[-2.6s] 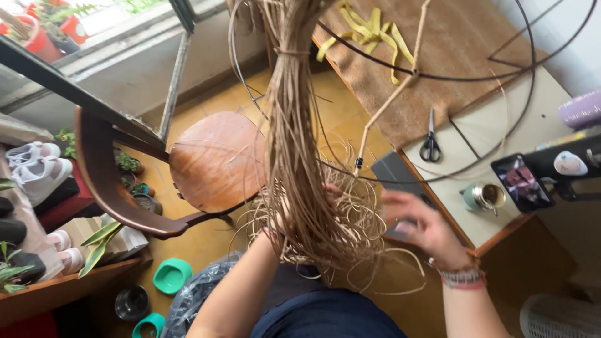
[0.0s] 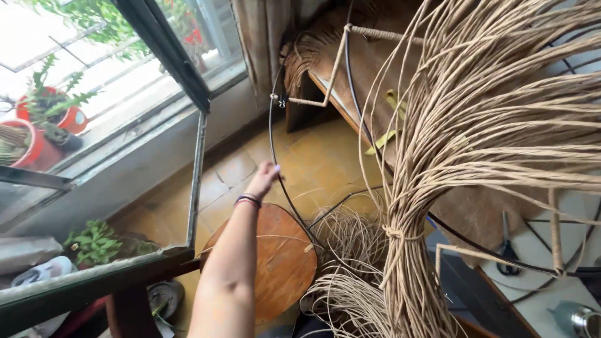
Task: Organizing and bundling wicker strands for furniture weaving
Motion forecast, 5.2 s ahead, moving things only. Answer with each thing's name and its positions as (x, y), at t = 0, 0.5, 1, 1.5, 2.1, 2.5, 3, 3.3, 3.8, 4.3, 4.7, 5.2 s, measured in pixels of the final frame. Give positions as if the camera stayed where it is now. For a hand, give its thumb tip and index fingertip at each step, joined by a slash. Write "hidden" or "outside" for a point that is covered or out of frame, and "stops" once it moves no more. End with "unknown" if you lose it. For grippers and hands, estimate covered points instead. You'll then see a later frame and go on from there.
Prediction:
bundle of tan wicker strands: hidden hidden (390, 302) outside outside outside outside outside outside outside outside outside
left hand: (280, 166)/(279, 164) (361, 307)/(364, 301) outside outside outside outside outside outside outside outside outside outside

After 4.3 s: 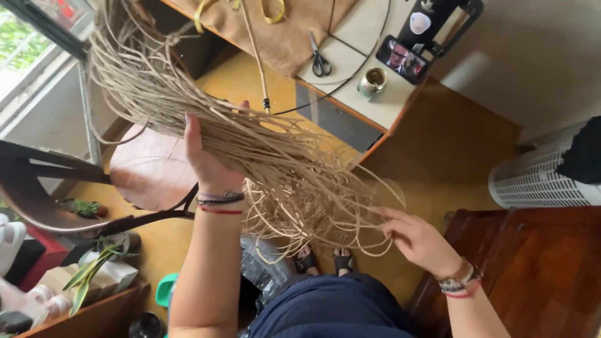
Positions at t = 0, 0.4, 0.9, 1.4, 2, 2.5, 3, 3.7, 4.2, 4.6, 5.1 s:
bundle of tan wicker strands: (244, 141) (250, 143) (249, 146) (239, 158) (236, 161) (231, 148) (219, 152) (232, 140) (238, 135) (226, 140) (241, 136)
left hand: (187, 110)/(210, 97) (212, 113)/(236, 98) (267, 192)/(281, 151) (236, 164)/(271, 153) (243, 171)/(269, 159) (245, 160)/(274, 151) (226, 157)/(264, 141) (254, 150)/(282, 129) (249, 139)/(273, 120) (224, 136)/(246, 119) (249, 137)/(277, 118)
right hand: (391, 235)/(380, 229) (420, 229)/(395, 224) (267, 208)/(298, 122) (339, 213)/(326, 180) (262, 149)/(278, 159) (363, 165)/(356, 162) (354, 206)/(346, 202) (290, 189)/(281, 186) (355, 176)/(339, 175) (396, 207)/(402, 192) (304, 202)/(302, 136)

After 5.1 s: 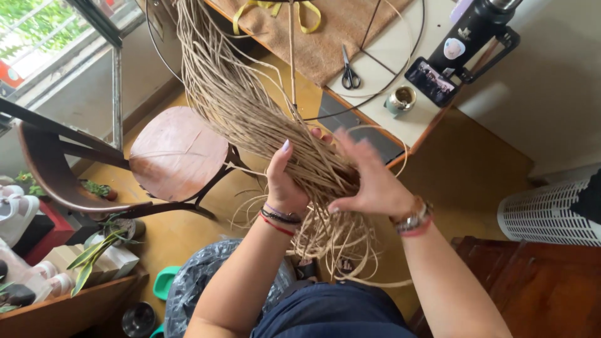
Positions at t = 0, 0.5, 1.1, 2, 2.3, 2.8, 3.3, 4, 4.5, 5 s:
bundle of tan wicker strands: (282, 141) (294, 110) (299, 148) (267, 137) (280, 139) (246, 127) (260, 126) (286, 148) (284, 145) (288, 150)
left hand: (292, 143)/(318, 128) (273, 105)/(305, 86) (378, 192)/(371, 157) (306, 135)/(305, 125) (325, 137)/(318, 124) (282, 117)/(284, 106) (296, 118)/(304, 108) (342, 152)/(342, 144) (328, 135)/(333, 131) (328, 144)/(335, 137)
right hand: (334, 213)/(338, 149) (347, 221)/(328, 192) (356, 208)/(347, 166) (398, 213)/(402, 192) (339, 205)/(348, 184) (421, 230)/(398, 221) (385, 216)/(388, 187) (348, 214)/(360, 191) (375, 232)/(381, 215) (349, 215)/(359, 206)

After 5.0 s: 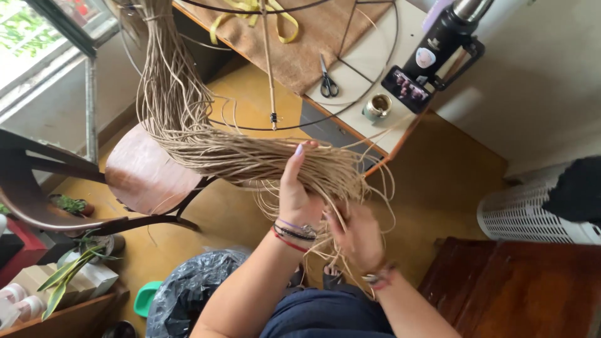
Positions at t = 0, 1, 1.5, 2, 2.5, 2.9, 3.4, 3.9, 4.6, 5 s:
bundle of tan wicker strands: (263, 160) (230, 146) (253, 142) (256, 149) (259, 160) (248, 184) (247, 188) (250, 180) (275, 148) (281, 162)
left hand: (301, 152)/(308, 145) (255, 129)/(265, 125) (300, 133)/(297, 122) (298, 142)/(307, 129) (310, 171)/(311, 155) (262, 218)/(302, 196) (281, 228)/(271, 212) (304, 246)/(296, 244) (321, 242)/(283, 194) (346, 197)/(338, 183)
right hand: (327, 221)/(337, 212) (378, 224)/(391, 187) (350, 195)/(352, 188) (369, 207)/(366, 206) (368, 240)/(355, 220) (334, 178)/(320, 162) (289, 210)/(263, 200) (289, 210)/(266, 200) (295, 179)/(283, 159) (332, 209)/(312, 172)

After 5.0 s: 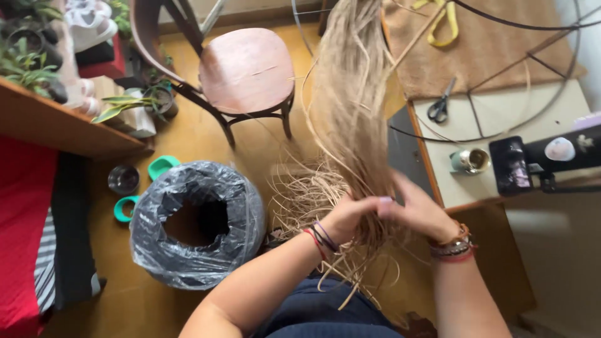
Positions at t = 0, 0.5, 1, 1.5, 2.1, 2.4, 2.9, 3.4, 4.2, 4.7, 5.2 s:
bundle of tan wicker strands: (357, 136) (345, 139) (360, 150) (344, 121) (345, 106) (325, 101) (293, 81) (308, 98) (329, 152) (333, 144) (335, 111)
left hand: (388, 207)/(389, 191) (309, 100)/(350, 94) (425, 249)/(436, 218) (417, 170)/(418, 148) (401, 141)/(418, 146) (320, 71)/(335, 78) (284, 39)/(302, 48) (316, 96)/(332, 102) (333, 172)/(354, 180) (312, 147)/(351, 149) (377, 236)/(385, 212)
right hand: (368, 208)/(373, 166) (376, 271)/(380, 231) (389, 237)/(403, 202) (417, 246)/(422, 237) (384, 246)/(396, 233) (381, 256)/(382, 253) (388, 280)/(407, 256) (379, 218)/(401, 194) (371, 219)/(334, 207) (325, 247)/(338, 214) (339, 172)/(356, 139)

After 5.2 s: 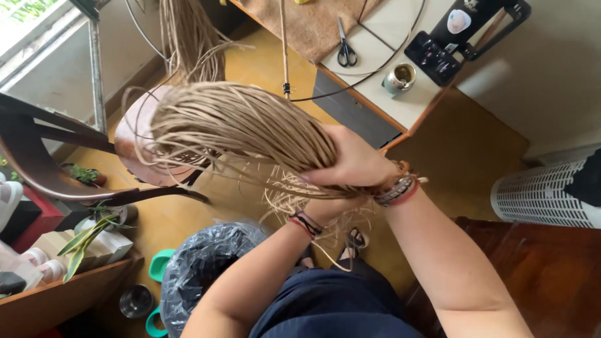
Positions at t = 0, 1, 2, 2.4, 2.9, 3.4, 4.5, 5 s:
bundle of tan wicker strands: (258, 127) (288, 103) (242, 115) (258, 140) (260, 142) (254, 130) (237, 148) (215, 170)
single curved wicker strand: (411, 18) (411, 18) (411, 18) (411, 18) (411, 18) (411, 18) outside (408, 16)
left hand: (370, 197)/(363, 171) (376, 124)/(364, 112) (298, 113)/(283, 106) (326, 148)/(315, 139) (326, 147)/(311, 121) (342, 125)/(311, 111) (296, 138)/(287, 140) (278, 167)/(269, 168)
right hand: (296, 182)/(290, 143) (348, 177)/(357, 120) (388, 198)/(382, 187) (354, 196)/(362, 154) (316, 188)/(323, 153) (312, 138)/(305, 127) (365, 85)/(364, 90) (361, 66)/(358, 65)

